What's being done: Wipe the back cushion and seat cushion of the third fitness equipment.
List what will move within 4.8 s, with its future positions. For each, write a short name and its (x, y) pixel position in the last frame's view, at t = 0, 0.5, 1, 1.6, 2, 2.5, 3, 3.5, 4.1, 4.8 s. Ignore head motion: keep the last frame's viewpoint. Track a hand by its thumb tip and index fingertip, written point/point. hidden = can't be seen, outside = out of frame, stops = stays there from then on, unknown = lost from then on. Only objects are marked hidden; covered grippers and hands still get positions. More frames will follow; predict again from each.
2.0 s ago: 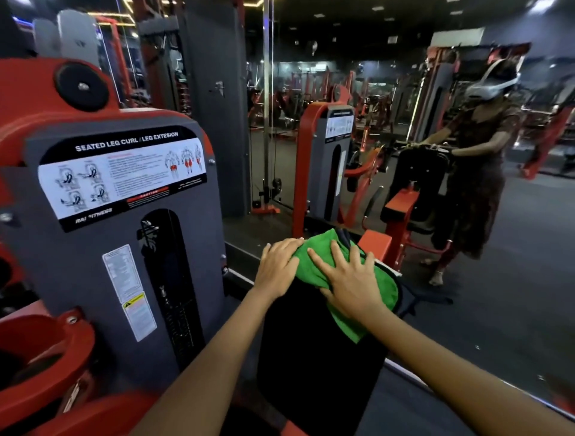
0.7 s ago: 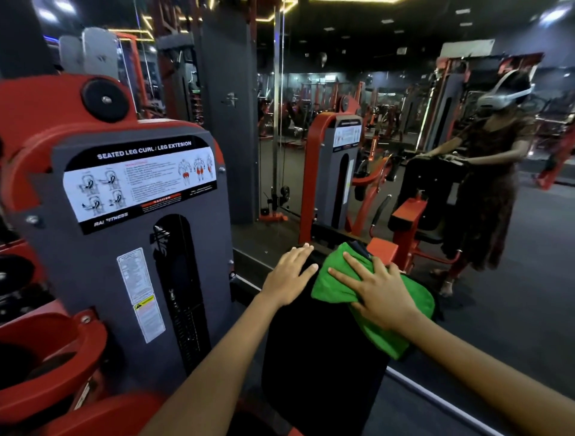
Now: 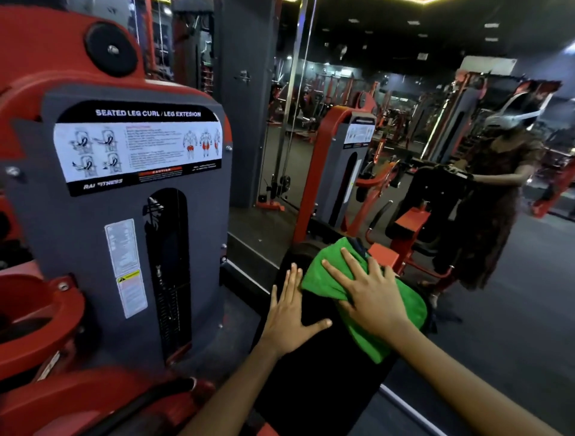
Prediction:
green cleaning cloth with dark trim: (362, 292) (338, 304) (351, 333) (361, 320) (358, 313) (329, 305) (315, 326) (298, 339) (298, 365) (273, 369)
left hand: (334, 323)/(299, 268) (310, 357)/(283, 293) (291, 356)/(283, 292) (329, 385)/(284, 326) (326, 388)/(283, 334) (327, 415)/(282, 358) (325, 410)/(277, 362) (315, 425)/(274, 372) (305, 435)/(266, 385) outside/(269, 407)
right hand: (336, 304)/(325, 257) (313, 327)/(302, 284) (339, 356)/(316, 317) (333, 331)/(325, 291) (327, 322)/(322, 287) (301, 320)/(293, 284) (297, 350)/(283, 314) (284, 365)/(271, 328) (291, 387)/(270, 353) (257, 382)/(244, 352)

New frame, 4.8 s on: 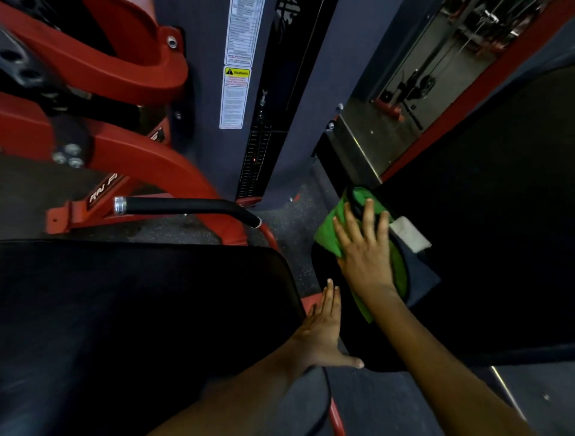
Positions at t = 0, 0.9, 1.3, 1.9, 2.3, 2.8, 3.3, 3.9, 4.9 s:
green cleaning cloth with dark trim: (367, 249) (403, 299) (441, 338) outside outside outside outside (493, 362) (401, 354)
left hand: (364, 363)/(338, 283) (346, 384)/(339, 310) (357, 364)/(348, 304) (449, 371)/(433, 292) (516, 379)/(519, 282) outside outside outside (499, 326)/outside
right hand: (339, 251)/(340, 211) (377, 299)/(376, 260) (404, 342)/(404, 299) (542, 318)/(558, 264) outside outside outside (546, 351)/(546, 359) (448, 352)/(422, 346)

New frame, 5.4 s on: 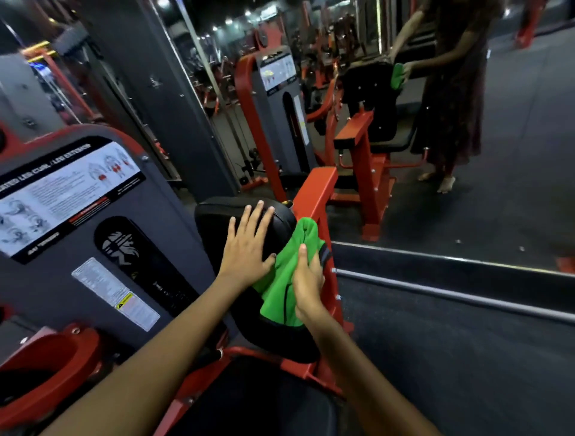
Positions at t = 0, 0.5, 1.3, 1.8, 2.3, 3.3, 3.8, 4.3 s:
green cleaning cloth with dark trim: (291, 272) (281, 215) (237, 205) (222, 205) (219, 216) (237, 270) (227, 273) (250, 310)
left hand: (273, 256)/(268, 207) (242, 244)/(230, 199) (245, 254)/(208, 223) (234, 258)/(202, 241) (226, 272)/(208, 265) (255, 307)/(224, 298) (260, 322)/(229, 317) (253, 343)/(246, 333)
right hand: (303, 246)/(307, 241) (252, 219)/(245, 195) (211, 218)/(194, 200) (211, 232)/(195, 215) (210, 247)/(199, 227) (234, 290)/(220, 280) (216, 288)/(216, 277) (236, 320)/(243, 321)

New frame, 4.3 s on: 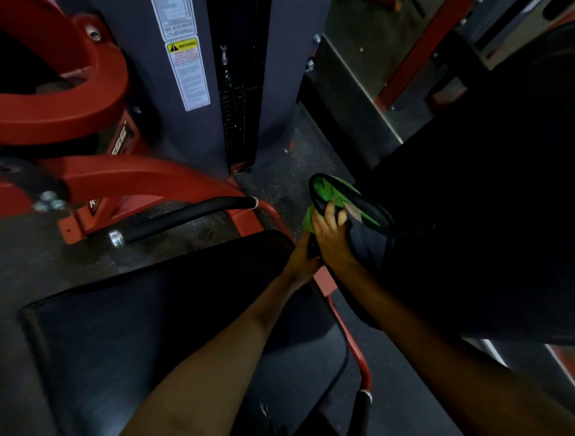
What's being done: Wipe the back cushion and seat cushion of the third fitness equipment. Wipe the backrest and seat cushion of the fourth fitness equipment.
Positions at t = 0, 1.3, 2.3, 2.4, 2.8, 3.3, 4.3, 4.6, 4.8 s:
green cleaning cloth with dark trim: (349, 220) (146, 287) hidden hidden hidden hidden hidden hidden hidden
left hand: (324, 257)/(319, 234) (89, 281)/(108, 254) unknown
right hand: (329, 222)/(323, 217) (157, 261)/(161, 236) unknown

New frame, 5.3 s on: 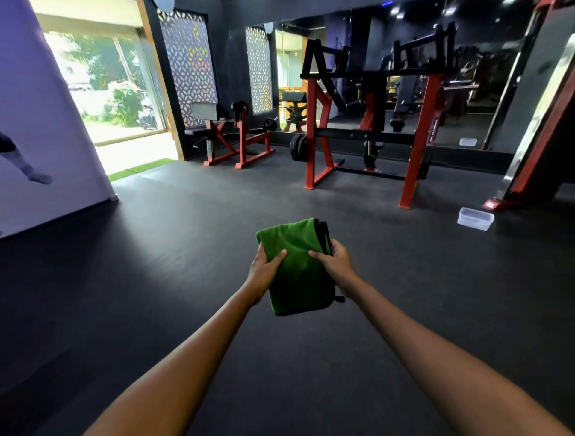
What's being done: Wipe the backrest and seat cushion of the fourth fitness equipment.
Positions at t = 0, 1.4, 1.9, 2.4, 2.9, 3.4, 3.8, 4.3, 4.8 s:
green cleaning cloth with dark trim: (296, 266) (277, 145) (273, 135) (259, 132) (256, 127) (260, 121) (261, 118) (271, 114) (281, 111)
left hand: (286, 249)/(277, 237) (273, 139)/(269, 138) (272, 135)/(267, 130) (258, 133)/(253, 129) (251, 125)/(251, 124) (255, 119)/(255, 118) (257, 117)/(257, 116) (268, 113)/(268, 113) (279, 109)/(279, 109)
right hand: (308, 255)/(315, 246) (280, 140)/(284, 137) (277, 129)/(279, 130) (263, 130)/(265, 128) (260, 124)/(262, 124) (263, 120)/(266, 119) (264, 117)/(266, 116) (273, 112)/(277, 113) (284, 109)/(287, 109)

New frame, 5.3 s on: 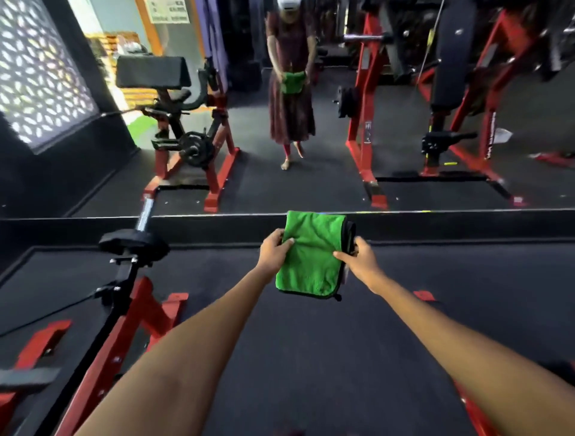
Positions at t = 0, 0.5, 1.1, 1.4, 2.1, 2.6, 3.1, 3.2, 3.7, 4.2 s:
green cleaning cloth with dark trim: (314, 254) (335, 196) (405, 172) (447, 156) (557, 162) outside outside outside outside outside
left hand: (292, 242)/(292, 239) (320, 186)/(322, 183) (396, 162)/(397, 161) (441, 146)/(444, 143) (557, 152)/(561, 150) outside outside outside outside unknown
right hand: (334, 253)/(341, 244) (351, 198)/(357, 192) (419, 176)/(427, 176) (459, 162)/(466, 161) (562, 174)/(572, 174) outside outside outside outside unknown

